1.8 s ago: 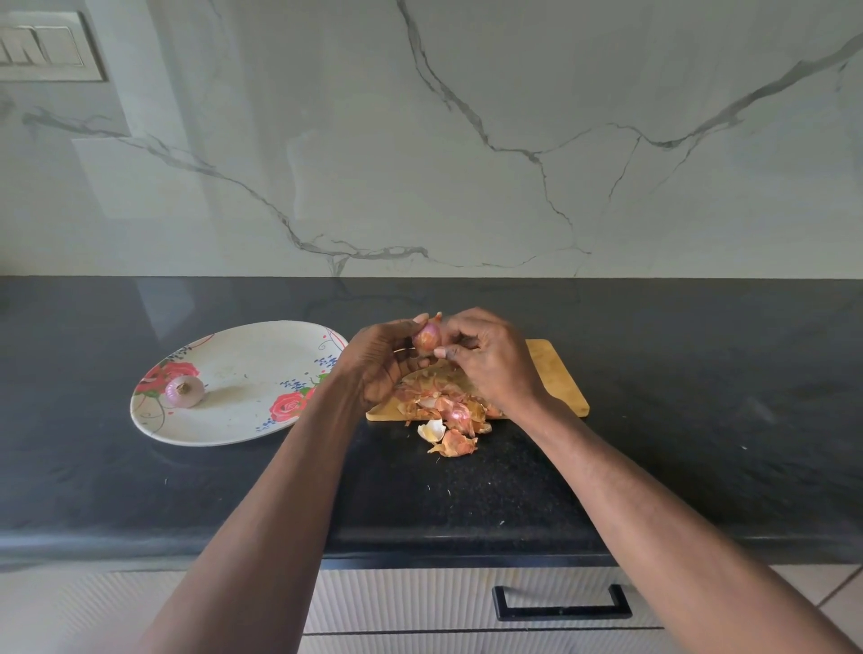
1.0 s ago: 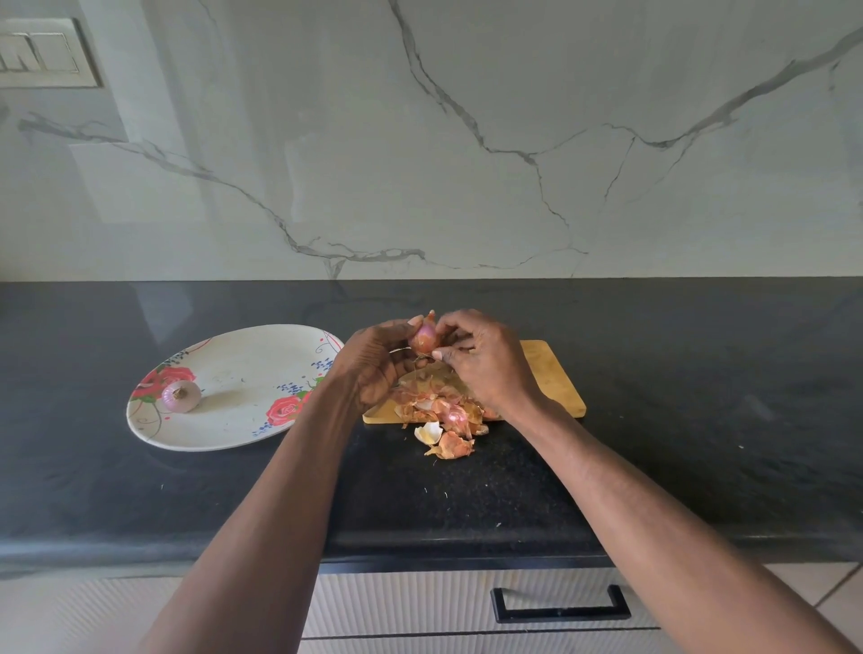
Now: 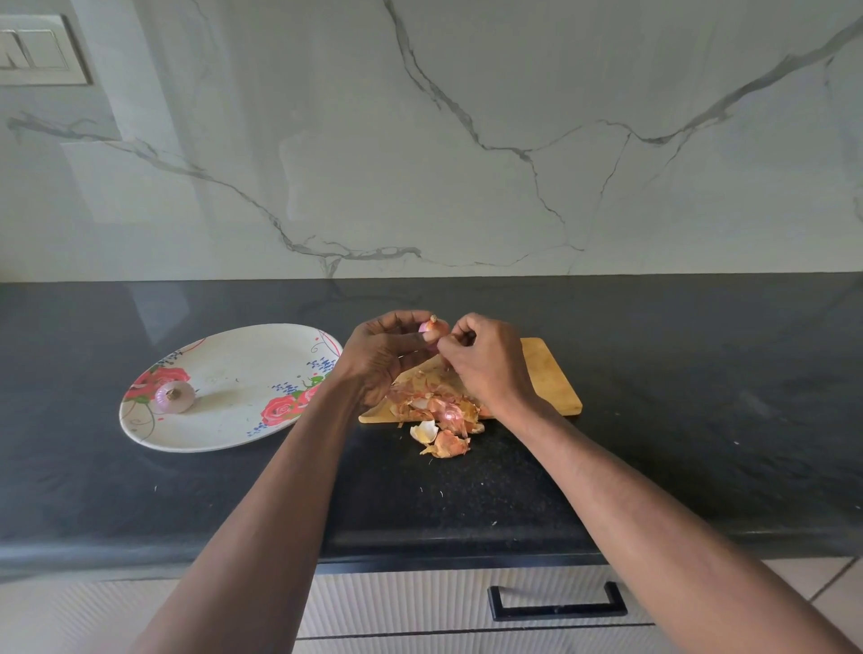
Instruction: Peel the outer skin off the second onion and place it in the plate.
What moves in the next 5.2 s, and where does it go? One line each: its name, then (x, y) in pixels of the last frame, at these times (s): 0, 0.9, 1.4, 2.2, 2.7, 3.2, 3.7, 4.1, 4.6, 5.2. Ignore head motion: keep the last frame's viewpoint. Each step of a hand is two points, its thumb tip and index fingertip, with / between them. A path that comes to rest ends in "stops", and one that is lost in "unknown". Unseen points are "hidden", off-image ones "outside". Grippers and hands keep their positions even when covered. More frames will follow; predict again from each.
right hand: (436, 336)/(450, 353) (442, 332)/(441, 324) (432, 345)/(438, 346) (452, 334)/(451, 344) (450, 334)/(445, 339) (456, 330)/(450, 336) (441, 330)/(439, 337) (444, 342)/(442, 344) stops

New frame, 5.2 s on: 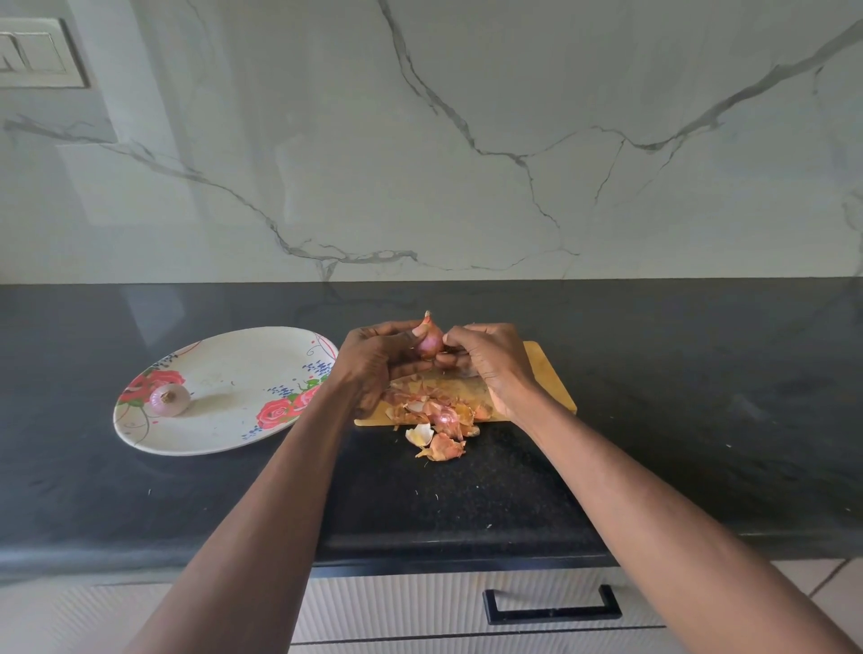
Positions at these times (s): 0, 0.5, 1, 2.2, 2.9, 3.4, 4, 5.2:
left hand: (425, 335)/(432, 333) (428, 329)/(426, 339) (432, 338)/(420, 345) (425, 326)/(414, 337) (422, 328)/(424, 329) (411, 327)/(416, 321) (425, 336)/(430, 329) (422, 327)/(421, 336)
right hand: (443, 344)/(442, 349) (420, 344)/(428, 348) (413, 353)/(424, 356) (440, 332)/(438, 340) (443, 331)/(441, 339) (458, 335)/(448, 328) (434, 341)/(435, 342) (437, 339)/(438, 349)

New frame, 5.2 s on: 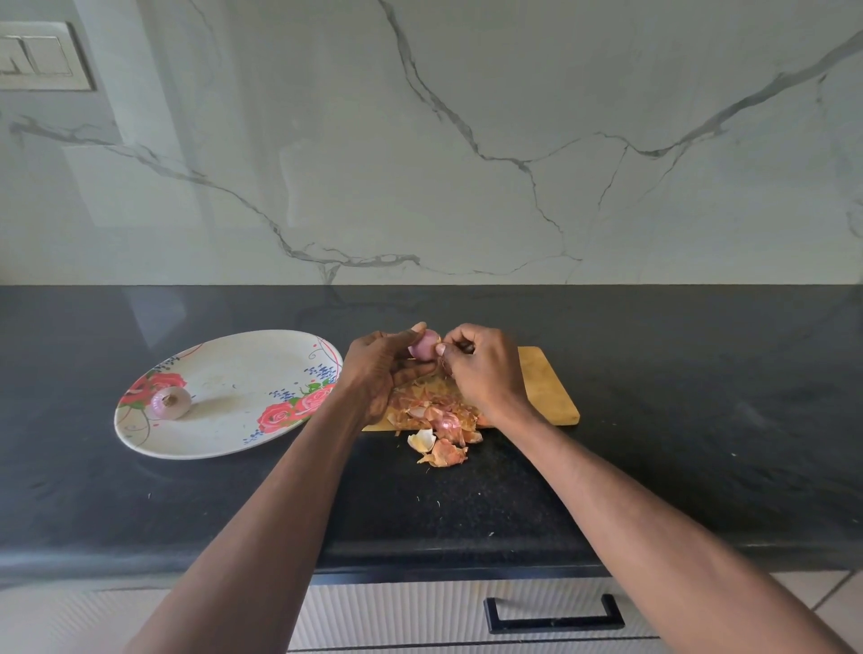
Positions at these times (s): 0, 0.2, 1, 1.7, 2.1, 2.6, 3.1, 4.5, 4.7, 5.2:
small red onion with pointed tip: (425, 345) (425, 345) (413, 331) (417, 326) (436, 332) (439, 337) (438, 338) (414, 331) (407, 325) (420, 335)
left hand: (425, 332)/(423, 341) (425, 331)/(425, 342) (400, 325)/(408, 324) (405, 324)/(416, 311) (424, 331)/(435, 319) (436, 333)/(441, 326) (436, 336)/(442, 330) (406, 321)/(414, 328) (395, 312)/(408, 321) (416, 324)/(425, 327)
right hand: (440, 344)/(441, 354) (443, 342)/(441, 351) (439, 352)/(440, 348) (443, 347)/(435, 342) (445, 336)/(444, 339) (443, 346)/(445, 352) (439, 345)/(443, 351) (444, 349)/(446, 358) (439, 371)/(434, 363) (426, 339)/(428, 329)

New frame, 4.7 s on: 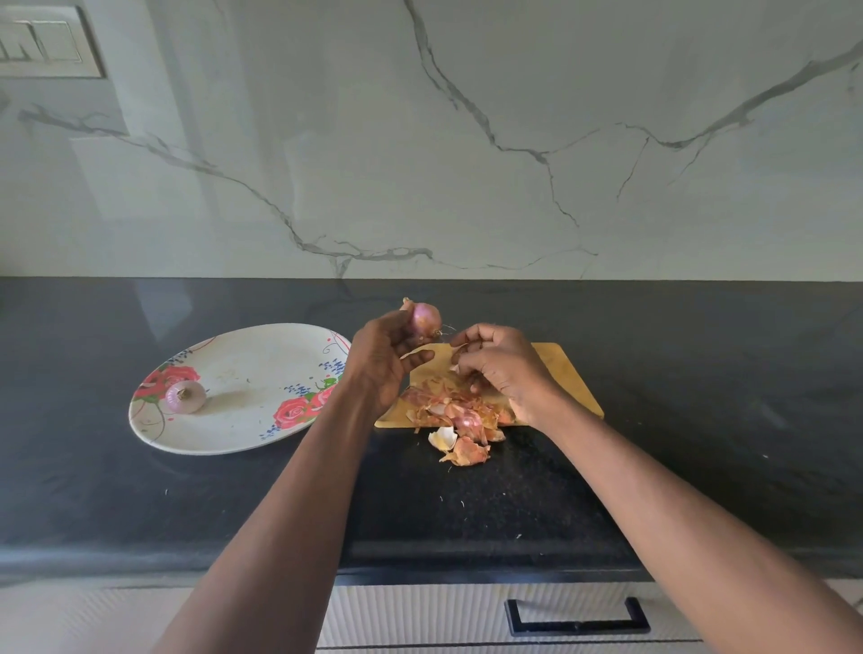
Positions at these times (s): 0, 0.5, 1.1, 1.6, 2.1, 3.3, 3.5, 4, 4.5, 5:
small red onion with pointed tip: (425, 320) (439, 330) (447, 331) (451, 337) (442, 326) (437, 319) (442, 319) (447, 321) (442, 329) (435, 340)
left hand: (413, 306)/(426, 316) (435, 318)/(444, 322) (446, 321)/(448, 319) (451, 328)/(456, 325) (433, 320)/(443, 317) (428, 311)/(438, 307) (431, 312)/(441, 302) (436, 315)/(446, 314) (435, 315)/(441, 321) (436, 323)/(436, 331)
right hand: (458, 367)/(453, 359) (446, 334)/(449, 324) (462, 330)/(452, 336) (451, 337)/(455, 350) (458, 322)/(454, 322) (453, 333)/(461, 316) (446, 337)/(449, 310) (447, 337)/(452, 326) (444, 341)/(445, 332) (442, 348)/(437, 333)

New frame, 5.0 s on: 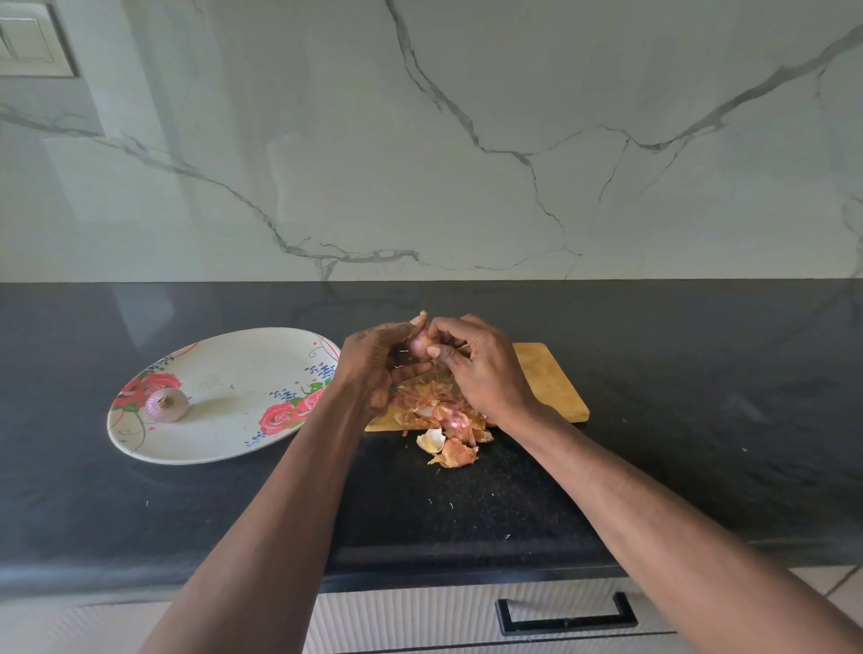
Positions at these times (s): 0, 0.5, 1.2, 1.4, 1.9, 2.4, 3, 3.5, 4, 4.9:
small red onion with pointed tip: (422, 342) (423, 344) (422, 346) (426, 341) (416, 334) (411, 324) (432, 330) (434, 337) (437, 337) (430, 338)
left hand: (422, 325)/(423, 333) (422, 326)/(423, 335) (430, 321)/(426, 334) (427, 325)/(431, 334) (411, 326)/(418, 332) (399, 325)/(409, 319) (423, 332)/(430, 321) (426, 338)/(434, 328) (427, 338)/(436, 330) (423, 339)/(432, 335)
right hand: (429, 350)/(424, 335) (428, 353)/(426, 338) (438, 343)/(432, 338) (443, 339)/(441, 341) (439, 342)/(438, 344) (439, 349)/(431, 348) (433, 327)/(432, 330) (435, 336)/(435, 343) (450, 342)/(448, 342) (442, 344)/(434, 335)

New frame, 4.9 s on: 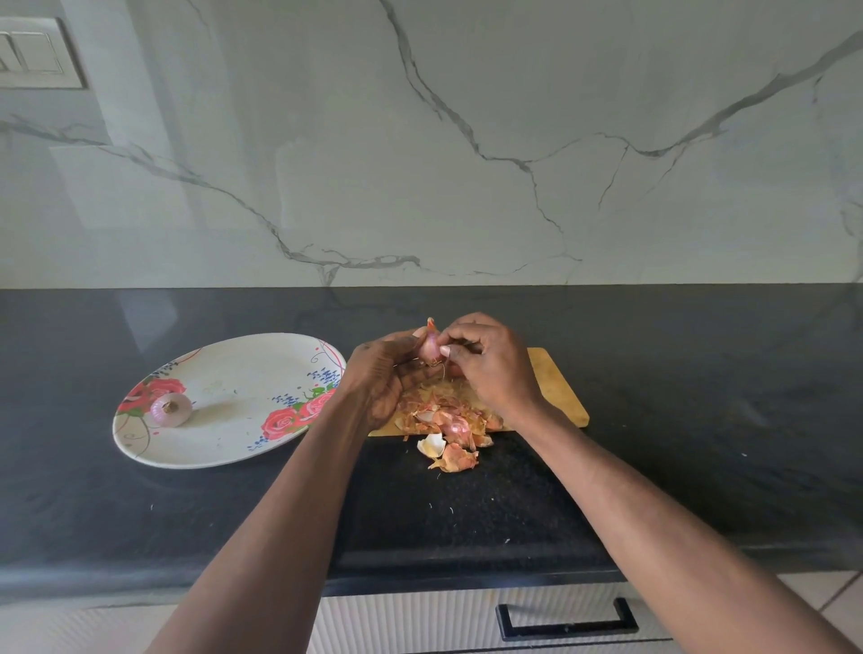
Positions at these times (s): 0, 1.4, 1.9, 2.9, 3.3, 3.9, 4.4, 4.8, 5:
left hand: (424, 345)/(432, 341) (428, 345)/(434, 344) (425, 344)/(432, 343) (424, 342)/(430, 344) (417, 337)/(426, 340) (404, 338)/(417, 332) (411, 333)/(417, 326) (415, 331)/(419, 329) (418, 335)/(423, 323)
right hand: (443, 350)/(434, 341) (439, 361)/(438, 343) (440, 360)/(439, 354) (448, 347)/(443, 348) (450, 345)/(442, 343) (463, 332)/(453, 335) (463, 331)/(457, 332) (460, 339)/(445, 341) (435, 333)/(440, 351)

